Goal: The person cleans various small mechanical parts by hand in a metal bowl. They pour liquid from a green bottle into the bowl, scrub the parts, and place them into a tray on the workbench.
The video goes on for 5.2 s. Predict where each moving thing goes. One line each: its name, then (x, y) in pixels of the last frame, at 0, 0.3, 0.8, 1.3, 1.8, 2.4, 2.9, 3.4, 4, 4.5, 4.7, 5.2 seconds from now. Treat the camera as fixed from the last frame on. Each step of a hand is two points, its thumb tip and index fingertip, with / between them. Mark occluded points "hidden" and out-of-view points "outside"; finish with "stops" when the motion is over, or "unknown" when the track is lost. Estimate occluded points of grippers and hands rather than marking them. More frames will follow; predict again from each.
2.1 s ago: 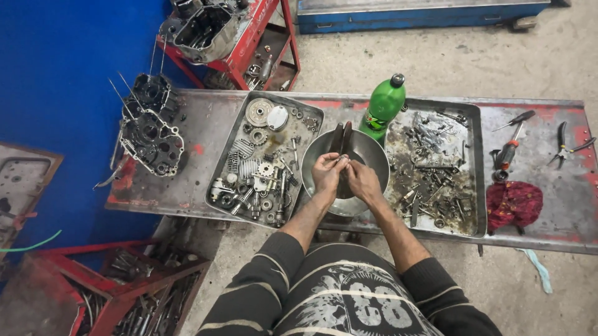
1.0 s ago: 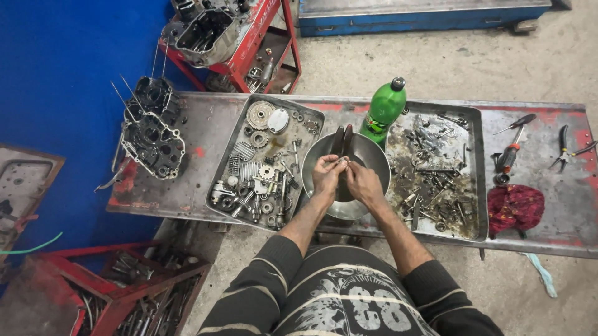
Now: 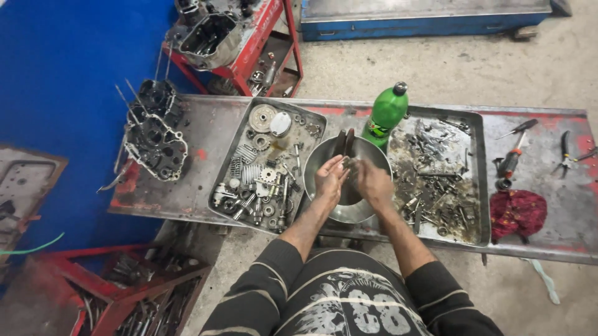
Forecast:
left hand: (342, 165)/(339, 156) (347, 161)/(344, 153) (344, 161)/(344, 151) (353, 163)/(352, 153) (351, 163)/(353, 153) (353, 162)/(349, 151) (351, 163)/(349, 158) stops

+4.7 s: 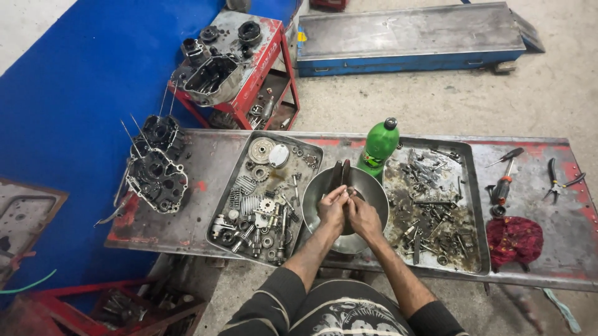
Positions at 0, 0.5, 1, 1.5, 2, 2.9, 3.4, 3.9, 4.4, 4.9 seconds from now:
small metal engine part: (350, 191) (351, 192) (351, 191) (350, 191) (349, 188) (349, 192) (349, 193) (350, 195) (336, 204) (340, 206)
left hand: (351, 192)/(349, 184) (350, 194)/(347, 184) (350, 191)/(346, 181) (349, 192)/(347, 183) (348, 191)/(343, 182) (344, 189)/(348, 184) (344, 190)/(347, 186) (344, 194)/(348, 189) (339, 208)/(337, 198) (342, 208)/(344, 202)
right hand: (349, 199)/(347, 206) (352, 200)/(349, 207) (350, 199)/(348, 205) (352, 199)/(349, 205) (354, 200)/(351, 207) (353, 196)/(353, 199) (349, 199)/(350, 203) (350, 202)/(350, 205) (361, 222)/(363, 228) (349, 204)/(350, 207)

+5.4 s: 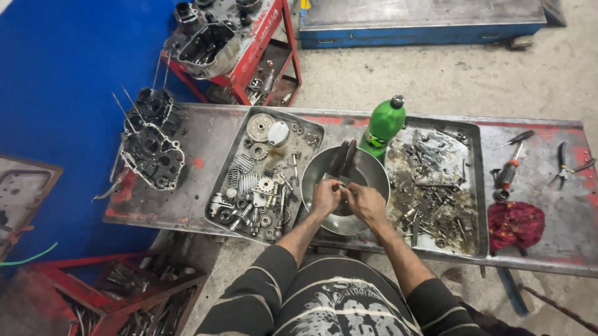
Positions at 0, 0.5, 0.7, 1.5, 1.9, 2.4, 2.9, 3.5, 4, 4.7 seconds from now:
green plastic bottle: (384, 126) (384, 126) (384, 126) (400, 127) (428, 148) (447, 150) (454, 153) (459, 153) (378, 128) (383, 129)
left hand: (342, 189)/(344, 184) (337, 185)/(338, 187) (326, 182)/(335, 189) (346, 177)/(348, 185) (347, 188)/(349, 180) (347, 194)/(347, 182) (349, 194)/(349, 185) (359, 181)/(360, 172) (352, 172)/(359, 166) (362, 151)/(374, 141)
right hand: (347, 189)/(346, 192) (362, 189)/(360, 181) (361, 150)/(364, 138) (369, 159)/(398, 122) (377, 165)/(408, 146) (400, 165)/(432, 150) (404, 166)/(437, 154) (421, 153)/(450, 157) (397, 114)/(375, 121) (401, 138)/(375, 141)

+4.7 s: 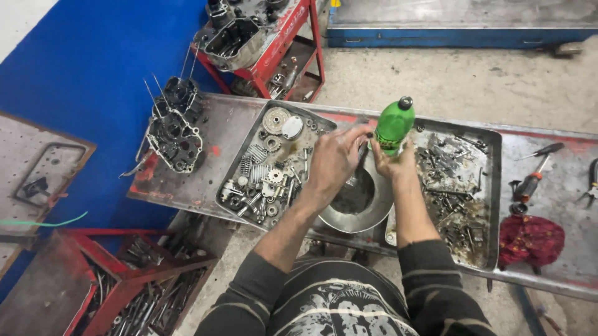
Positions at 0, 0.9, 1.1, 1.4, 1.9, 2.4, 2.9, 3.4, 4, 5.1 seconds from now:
handful of small bolts and metal parts: hidden hidden hidden (458, 224) (458, 224) (458, 224) (458, 224) (441, 200) (440, 201) (348, 194)
left hand: (359, 141)/(371, 132) (290, 175)/(284, 168) (336, 180)/(337, 173) (417, 211)/(420, 207) (424, 219)/(424, 208) (426, 219)/(426, 213) (422, 211)/(424, 207) (427, 192)/(433, 192) (440, 203)/(437, 194) (337, 182)/(339, 187)
right hand: (410, 136)/(384, 138) (316, 183)/(319, 186) (343, 183)/(345, 184) (431, 210)/(434, 210) (480, 230)/(489, 229) (474, 227)/(474, 227) (459, 205)/(462, 214) (463, 195)/(462, 193) (477, 200)/(485, 201) (357, 165)/(368, 160)

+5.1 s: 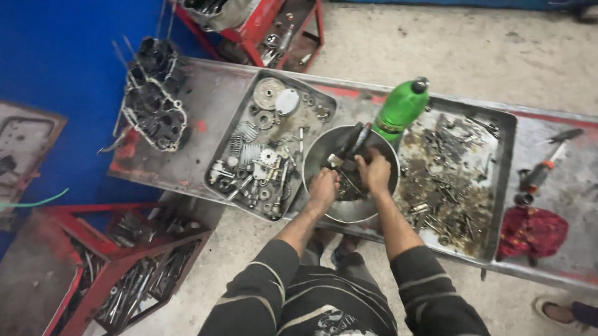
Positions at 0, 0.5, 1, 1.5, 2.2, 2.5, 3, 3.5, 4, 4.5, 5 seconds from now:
paintbrush with red-tipped handle: (357, 147) (364, 163) (371, 166) (376, 161) (385, 168) (388, 164) (382, 166) (369, 166) (374, 175) (379, 176) (365, 170)
handful of small bolts and metal parts: (347, 187) (349, 176) (349, 172) (348, 164) (351, 168) (355, 169) (353, 172) (348, 166) (350, 164) (346, 162) (343, 161)
left hand: (335, 174)/(338, 179) (349, 183)/(350, 181) (346, 161)/(353, 170) (351, 158)/(349, 163) (353, 146)/(351, 160) (355, 151)/(355, 167) (353, 153)/(353, 165) (347, 151)/(349, 164) (349, 145)/(362, 146) (336, 139)/(346, 136) (337, 147)/(341, 143)
right hand: (359, 156)/(370, 149) (364, 165)/(366, 156) (357, 168)/(363, 154) (360, 159)/(367, 150) (365, 161)/(367, 163) (372, 162)/(373, 170) (367, 163)/(374, 164) (359, 169)/(366, 166) (352, 165)/(365, 161) (363, 177)/(374, 170) (361, 177)/(365, 173)

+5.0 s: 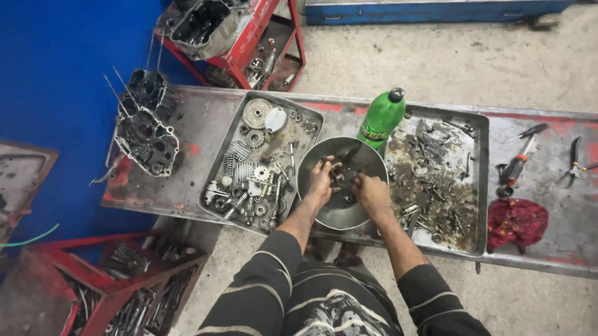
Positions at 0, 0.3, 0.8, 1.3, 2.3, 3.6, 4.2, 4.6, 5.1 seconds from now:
paintbrush with red-tipped handle: (357, 180) (358, 181) (361, 178) (366, 172) (371, 179) (357, 182) (361, 178) (361, 176) (358, 185)
handful of small bolts and metal parts: (335, 173) (337, 170) (338, 172) (337, 177) (341, 183) (337, 180) (339, 169) (338, 179) (341, 188)
left hand: (329, 160)/(332, 156) (335, 160)/(335, 156) (336, 164)/(337, 162) (338, 176)/(337, 173) (341, 173)/(340, 177) (337, 167)/(341, 174) (335, 153)/(344, 152) (339, 176)/(330, 172) (338, 194)/(337, 189)
right hand: (355, 186)/(358, 182) (347, 186)/(353, 176) (361, 181)/(362, 171) (357, 176)/(357, 165) (358, 175)/(364, 167) (353, 188)/(353, 183) (344, 173)/(350, 162) (357, 179)/(359, 168) (358, 186)/(356, 177)

